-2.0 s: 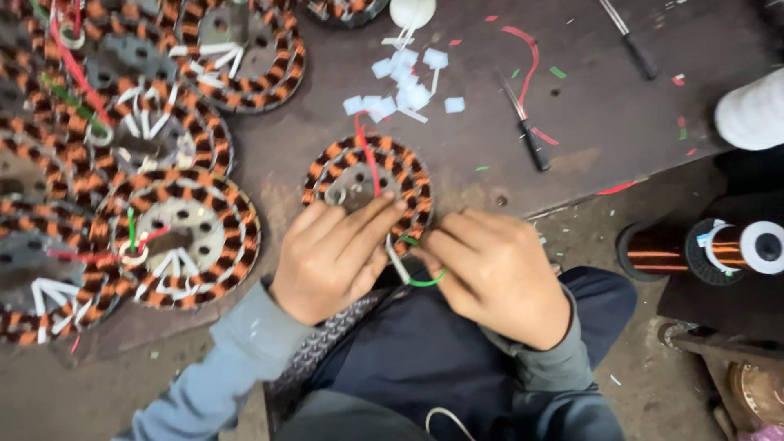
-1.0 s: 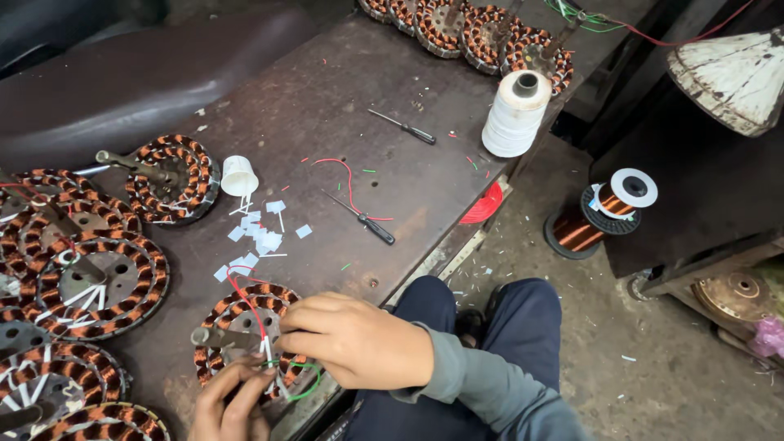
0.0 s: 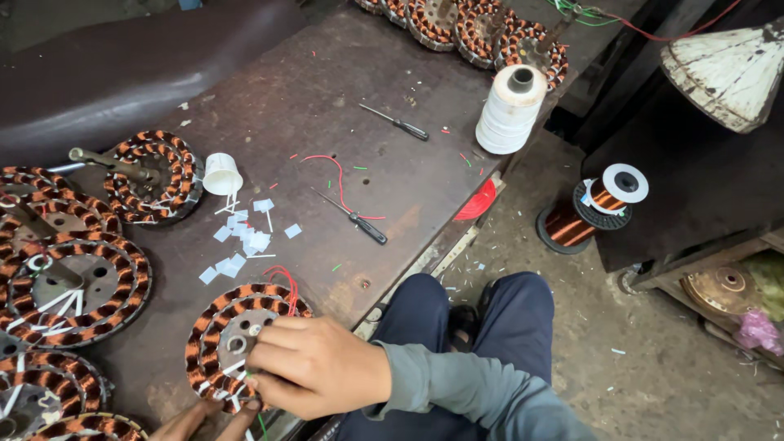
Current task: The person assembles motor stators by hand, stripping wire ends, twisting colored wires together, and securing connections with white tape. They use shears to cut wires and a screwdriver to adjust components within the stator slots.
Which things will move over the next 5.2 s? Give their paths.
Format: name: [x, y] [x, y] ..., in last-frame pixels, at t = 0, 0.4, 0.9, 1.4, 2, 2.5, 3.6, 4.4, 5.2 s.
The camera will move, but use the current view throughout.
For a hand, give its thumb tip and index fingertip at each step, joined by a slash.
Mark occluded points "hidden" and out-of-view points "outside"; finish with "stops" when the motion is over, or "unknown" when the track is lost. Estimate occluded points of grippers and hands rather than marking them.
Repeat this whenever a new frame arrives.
copper-wound motor stator: [247, 343] [248, 344] [250, 344] [245, 342] [244, 346] [253, 352] [214, 350] [218, 354] [224, 343]
green lead wire: [261, 419] [265, 409] [272, 376] [272, 373] [280, 360] [287, 346] [293, 305] [285, 314] [282, 319]
red lead wire: [290, 288] [295, 292] [296, 292] [295, 290] [290, 293] [293, 292] [311, 313] [302, 329] [303, 308]
left hand: [224, 420]/[251, 403] [234, 420]/[246, 398] [241, 425]/[245, 397] [248, 418]/[245, 401] [242, 409]/[233, 403] [242, 415]/[225, 425] [214, 427]/[208, 397] [225, 431]/[220, 397] [244, 414]/[220, 406]
right hand: [258, 381]/[261, 370] [268, 373]/[284, 366] [282, 358]/[293, 354] [280, 364]/[293, 358] [290, 344]/[297, 347] [294, 322]/[296, 333] [292, 281]/[299, 296] [286, 289]/[294, 300] [278, 294]/[289, 302]

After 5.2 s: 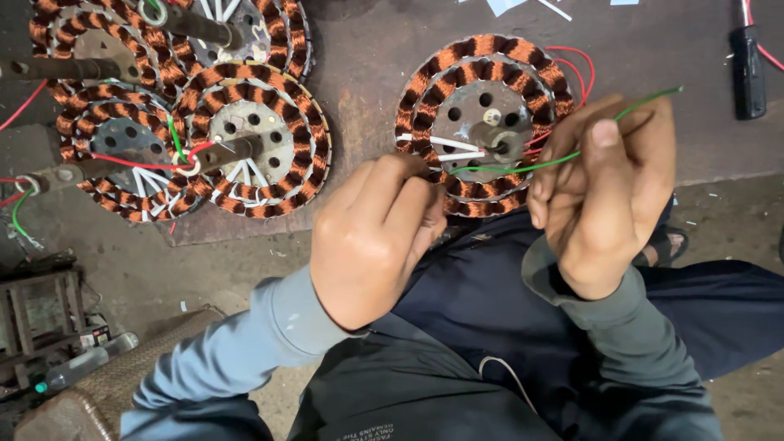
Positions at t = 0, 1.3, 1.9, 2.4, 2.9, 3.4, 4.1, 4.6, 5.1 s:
copper-wound motor stator: [485, 124] [502, 133] [496, 129] [498, 119] [458, 127] [442, 114] [450, 105] [448, 122] [448, 127]
green lead wire: [571, 156] [608, 114] [594, 109] [572, 137] [529, 153] [487, 166] [503, 143] [545, 97] [544, 102]
red lead wire: [539, 141] [593, 94] [571, 98] [536, 126] [489, 147] [453, 145] [463, 138] [482, 139] [480, 143]
left hand: [441, 221]/[432, 196] [454, 188]/[464, 150] [470, 223]/[479, 185] [449, 199]/[449, 168] [391, 226]/[413, 197] [375, 194]/[370, 168] [385, 183]/[382, 167] [418, 226]/[412, 205] [409, 221]/[408, 199]
right hand: [609, 118]/[603, 142] [636, 106]/[624, 118] [640, 92]/[620, 108] [647, 99]/[597, 138] [576, 103]/[574, 139] [512, 134]/[517, 147] [531, 105]/[531, 136] [589, 48]/[582, 88] [594, 57]/[587, 92]

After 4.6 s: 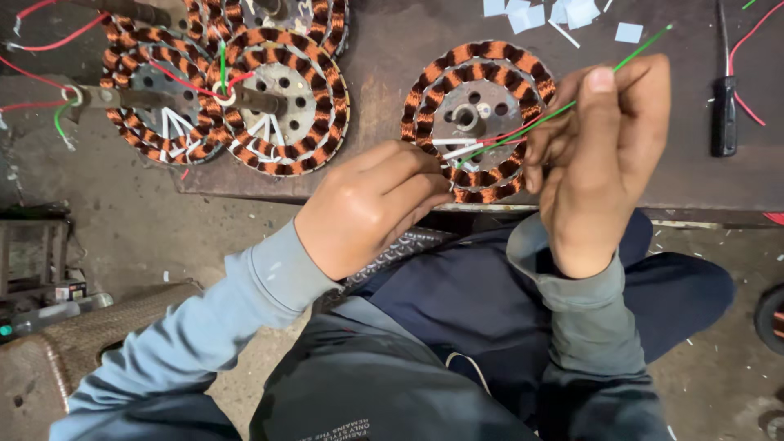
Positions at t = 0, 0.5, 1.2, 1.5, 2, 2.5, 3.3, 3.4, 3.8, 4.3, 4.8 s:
copper-wound motor stator: [479, 120] [479, 125] [479, 115] [473, 110] [472, 112] [470, 114] [482, 127] [483, 127] [478, 127] [466, 126] [484, 139]
green lead wire: [564, 109] [562, 113] [566, 112] [572, 102] [567, 99] [570, 81] [550, 67] [550, 67] [550, 67] [550, 67] [567, 144]
red lead wire: [505, 140] [503, 143] [506, 139] [498, 136] [482, 138] [507, 134] [540, 126] [543, 127] [548, 118] [544, 89] [534, 125]
left hand: [439, 208]/[437, 188] [432, 202]/[435, 182] [416, 191]/[428, 165] [426, 181]/[423, 163] [424, 179]/[416, 158] [424, 188]/[416, 155] [456, 175]/[446, 156] [464, 174]/[449, 158] [421, 148]/[418, 132] [430, 181]/[426, 143] [458, 173]/[453, 157]
right hand: [604, 73]/[595, 106] [608, 81]/[599, 110] [607, 79]/[598, 111] [617, 79]/[601, 105] [615, 107]/[596, 102] [578, 101]/[593, 106] [509, 127]/[562, 88] [504, 129]/[557, 94] [509, 129]/[563, 90] [517, 90]/[542, 56] [558, 157]/[564, 142]

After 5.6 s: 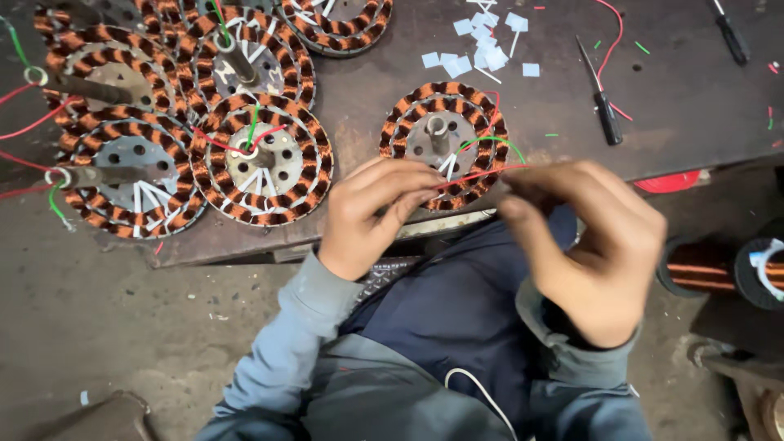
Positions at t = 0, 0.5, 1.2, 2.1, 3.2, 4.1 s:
copper-wound motor stator: [442, 143] [423, 141] [423, 140] [412, 133] [417, 133] [421, 134]
red lead wire: [475, 176] [484, 217] [462, 190] [441, 213] [423, 228] [426, 212]
left hand: [429, 196]/[435, 179] [402, 167]/[389, 143] [400, 171]/[396, 158] [401, 180]/[409, 146] [399, 200]/[400, 186] [410, 199]/[408, 181]
right hand: [513, 199]/[525, 176] [510, 214]/[550, 199] [482, 197]/[491, 201] [463, 207]/[469, 205] [455, 205]/[454, 218] [449, 187]/[459, 192]

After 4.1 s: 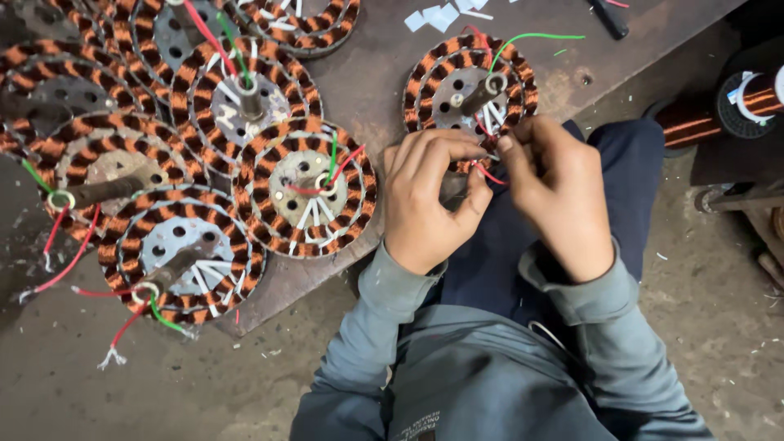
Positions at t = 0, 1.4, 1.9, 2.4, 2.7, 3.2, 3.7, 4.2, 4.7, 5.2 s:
copper-wound motor stator: [470, 102] [490, 106] [491, 100] [490, 98] [491, 99] [489, 100] [489, 104] [480, 104] [469, 111] [459, 101]
red lead wire: [492, 178] [501, 182] [500, 171] [484, 162] [491, 173] [487, 167] [487, 164] hidden hidden hidden
left hand: [478, 171]/[473, 155] [482, 174]/[477, 163] [479, 172]/[477, 157] [481, 168]/[476, 154] [480, 171]/[476, 157] [478, 170]/[474, 158] [479, 172]/[476, 157] [503, 129]/[461, 104] [492, 121]/[468, 111] [469, 119]/[456, 112]
right hand: [502, 144]/[513, 146] [529, 160]/[533, 141] [522, 171]/[525, 150] [507, 155]/[506, 130] [501, 158]/[515, 147] [492, 147]/[507, 134] [494, 151]/[507, 138] [489, 135]/[498, 127] [491, 129]/[493, 128] [494, 135]/[506, 109]

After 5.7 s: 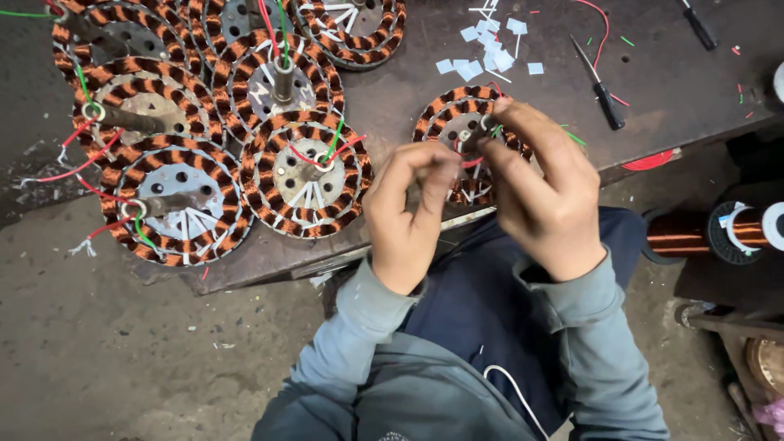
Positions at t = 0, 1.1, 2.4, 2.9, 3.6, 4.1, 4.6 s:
copper-wound motor stator: [472, 145] [465, 158] [466, 158] [469, 154] [474, 158] stops
red lead wire: [470, 162] [484, 97] [478, 116] [530, 90] [513, 209] [528, 201] [506, 205]
left hand: [454, 166]/[447, 154] [466, 188]/[452, 174] [455, 177]/[443, 172] [455, 177]/[444, 174] [485, 205]/[481, 190] [474, 185]/[471, 177] [473, 181]/[464, 171]
right hand: [500, 160]/[489, 139] [492, 115]/[503, 108] [472, 112]/[495, 100] [543, 128]/[545, 115] [550, 173]/[565, 176] [560, 159]/[567, 169] [527, 175]/[531, 184]

